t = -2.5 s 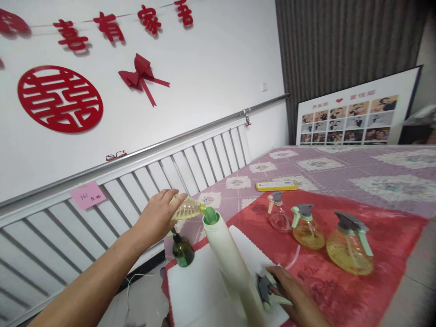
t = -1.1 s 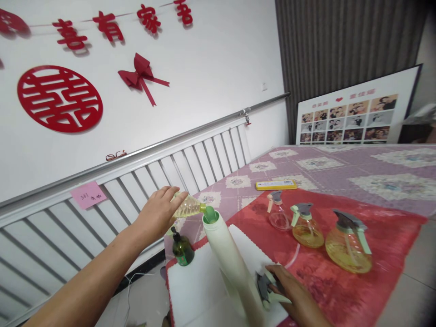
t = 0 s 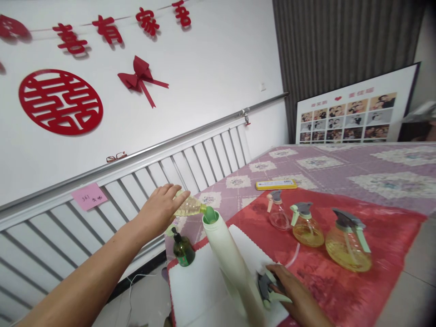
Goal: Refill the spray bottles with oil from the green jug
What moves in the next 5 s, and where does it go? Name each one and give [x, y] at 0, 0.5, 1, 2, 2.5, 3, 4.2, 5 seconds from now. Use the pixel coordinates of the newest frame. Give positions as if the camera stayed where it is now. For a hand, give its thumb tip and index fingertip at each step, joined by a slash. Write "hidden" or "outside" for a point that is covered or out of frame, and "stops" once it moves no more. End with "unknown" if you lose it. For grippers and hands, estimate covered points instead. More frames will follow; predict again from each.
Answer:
small ribbed yellow spray bottle: [185, 205] [188, 204] [191, 201] [195, 285] [198, 292] [201, 292] [202, 292] [201, 295]
small gray and green spray head: [268, 290] [268, 290] [268, 290] [267, 286] [299, 264] hidden [185, 246] [190, 269]
left hand: [172, 211]/[188, 193] [171, 203]/[193, 193] [177, 201]/[199, 191] [201, 292]/[186, 273] [203, 304]/[188, 279] [207, 310]/[190, 279] stops
right hand: [269, 283]/[265, 269] [270, 283]/[265, 269] [269, 283]/[265, 268] [270, 282]/[261, 270] [286, 273]/[292, 255] unknown

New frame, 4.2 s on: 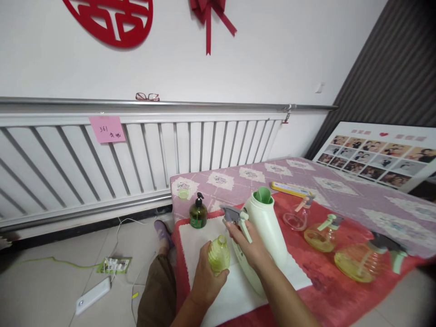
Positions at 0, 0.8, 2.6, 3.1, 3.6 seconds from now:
small gray and green spray head: [235, 217] [230, 237] [222, 239] [221, 239] [219, 235]
right hand: [227, 221]/[229, 227] [223, 241]/[222, 240] [216, 245]/[220, 240] [221, 243]/[218, 238] [220, 244]/[219, 236]

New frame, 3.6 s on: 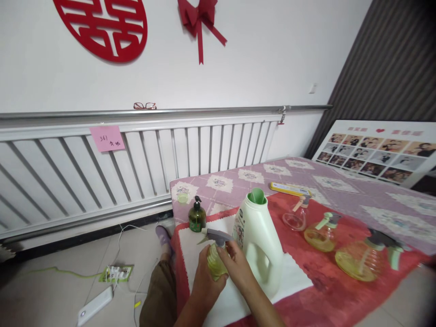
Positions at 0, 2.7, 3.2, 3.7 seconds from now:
small ribbed yellow spray bottle: [217, 262] [218, 227] [216, 217] [214, 209]
small gray and green spray head: [216, 237] [227, 207] [221, 199] [216, 193]
left hand: [221, 275]/[209, 246] [214, 267]/[199, 244] [213, 266]/[203, 245] [214, 265]/[204, 245]
right hand: [217, 246]/[216, 239] [213, 230]/[225, 217] unknown

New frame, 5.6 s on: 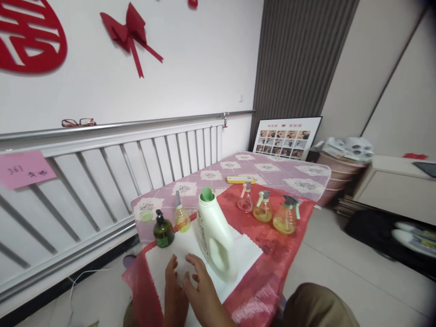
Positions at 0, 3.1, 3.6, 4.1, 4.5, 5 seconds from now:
large ribbed yellow spray bottle: [285, 220] [288, 224] [245, 292] [188, 265] [192, 266] [192, 267]
large gray and green spray head: [292, 202] [301, 207] [254, 248] [189, 238] [185, 240] [183, 239]
left hand: [184, 272]/[173, 257] [188, 275]/[179, 260] [184, 273]/[181, 260] [193, 278]/[173, 256] stops
right hand: [186, 277]/[185, 256] [288, 210]/[291, 208] [239, 270]/[231, 255] [175, 250]/[179, 243] [174, 253]/[182, 241] [173, 250]/[177, 234]

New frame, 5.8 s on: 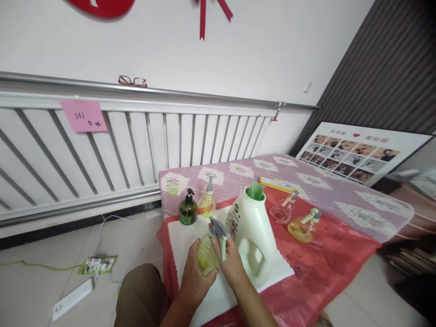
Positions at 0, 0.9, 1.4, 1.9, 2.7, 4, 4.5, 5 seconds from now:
large ribbed yellow spray bottle: [208, 254] [208, 254] [208, 254] [208, 254] [209, 256] [215, 261] stops
large gray and green spray head: [219, 230] [219, 230] [218, 229] [220, 228] [222, 230] [180, 232] [182, 237] [183, 242]
left hand: [211, 269]/[198, 240] [212, 268]/[198, 240] [212, 269]/[199, 240] [211, 270]/[199, 239] [212, 272]/[200, 240] [217, 278]/[208, 243] unknown
right hand: [209, 236]/[212, 223] [206, 236]/[213, 223] [209, 235]/[208, 226] [213, 234]/[208, 225] [213, 236]/[208, 228] [187, 231]/[184, 226] unknown

